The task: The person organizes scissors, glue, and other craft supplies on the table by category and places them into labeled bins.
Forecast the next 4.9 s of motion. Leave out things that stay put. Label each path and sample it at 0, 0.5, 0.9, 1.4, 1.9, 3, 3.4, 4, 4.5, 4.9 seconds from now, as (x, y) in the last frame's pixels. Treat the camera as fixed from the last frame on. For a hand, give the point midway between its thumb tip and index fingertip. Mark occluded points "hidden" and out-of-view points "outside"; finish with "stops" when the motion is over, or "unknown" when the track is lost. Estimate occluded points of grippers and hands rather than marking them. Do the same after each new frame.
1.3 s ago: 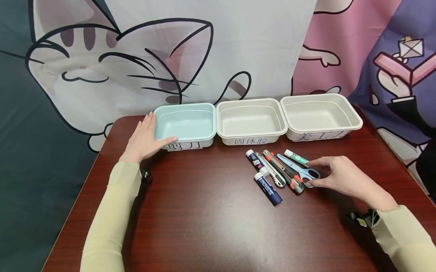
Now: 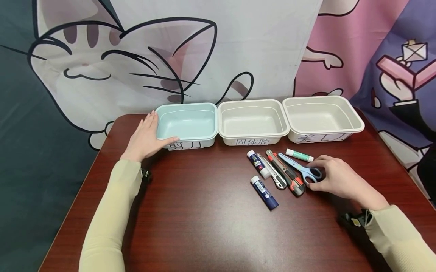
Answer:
light blue scissors: (302, 169) (296, 161) (257, 150) (200, 113) (188, 117) (187, 127) stops
right hand: (309, 177) (301, 171) (263, 158) (208, 119) (193, 120) (210, 95) (227, 98) (255, 116) (278, 139) (288, 148)

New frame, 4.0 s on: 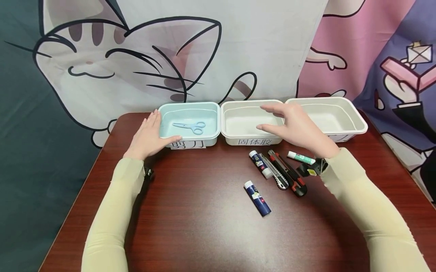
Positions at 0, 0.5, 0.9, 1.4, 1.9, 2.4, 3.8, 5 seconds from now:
green and white glue stick: (301, 158) (301, 158) (301, 158) (301, 158) (301, 158) (301, 158) (300, 159) (291, 107)
right hand: (259, 116) (281, 140) (291, 148) (292, 163) (288, 170) (299, 158) (300, 159) (292, 108)

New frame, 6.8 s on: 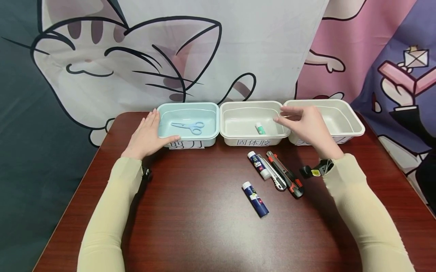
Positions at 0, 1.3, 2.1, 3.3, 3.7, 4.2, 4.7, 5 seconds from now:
right hand: (277, 114) (276, 135) (262, 159) (253, 164) stops

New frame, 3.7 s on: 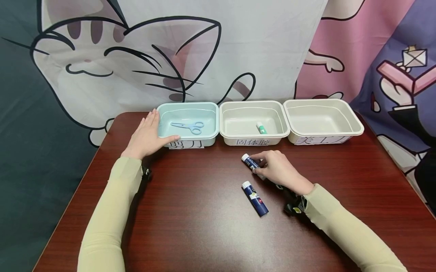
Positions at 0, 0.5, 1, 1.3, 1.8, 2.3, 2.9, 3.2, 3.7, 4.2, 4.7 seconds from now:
small blue glue stick with white ends: (253, 166) (253, 167) (253, 167) (253, 166) (257, 158) (267, 146) (278, 131) (281, 121) (280, 116) (260, 125) (260, 125)
right hand: (252, 165) (251, 165) (251, 165) (251, 163) (256, 155) (265, 143) (276, 128) (280, 118) (283, 105) (280, 109) (278, 112)

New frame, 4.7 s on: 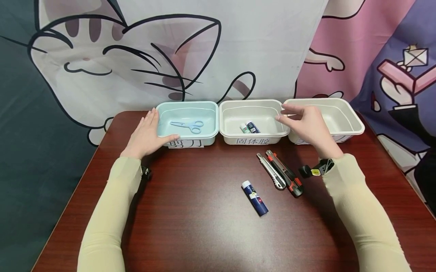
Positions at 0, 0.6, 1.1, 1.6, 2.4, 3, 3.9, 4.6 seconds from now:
right hand: (278, 111) (278, 113) (271, 129) (261, 151) (251, 177) (247, 189) stops

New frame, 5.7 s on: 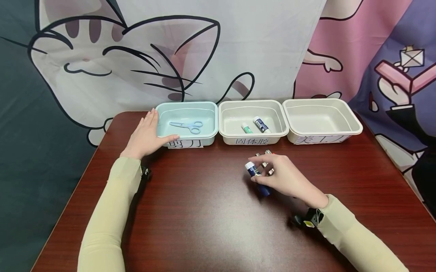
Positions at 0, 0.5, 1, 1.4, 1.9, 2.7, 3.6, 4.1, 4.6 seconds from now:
large dark blue glue stick: (258, 179) (262, 167) (270, 147) (277, 133) (281, 112) (281, 108) (247, 128) stops
right hand: (250, 171) (256, 157) (264, 137) (273, 122) (278, 100) (279, 97) (280, 102) (283, 106) (286, 112)

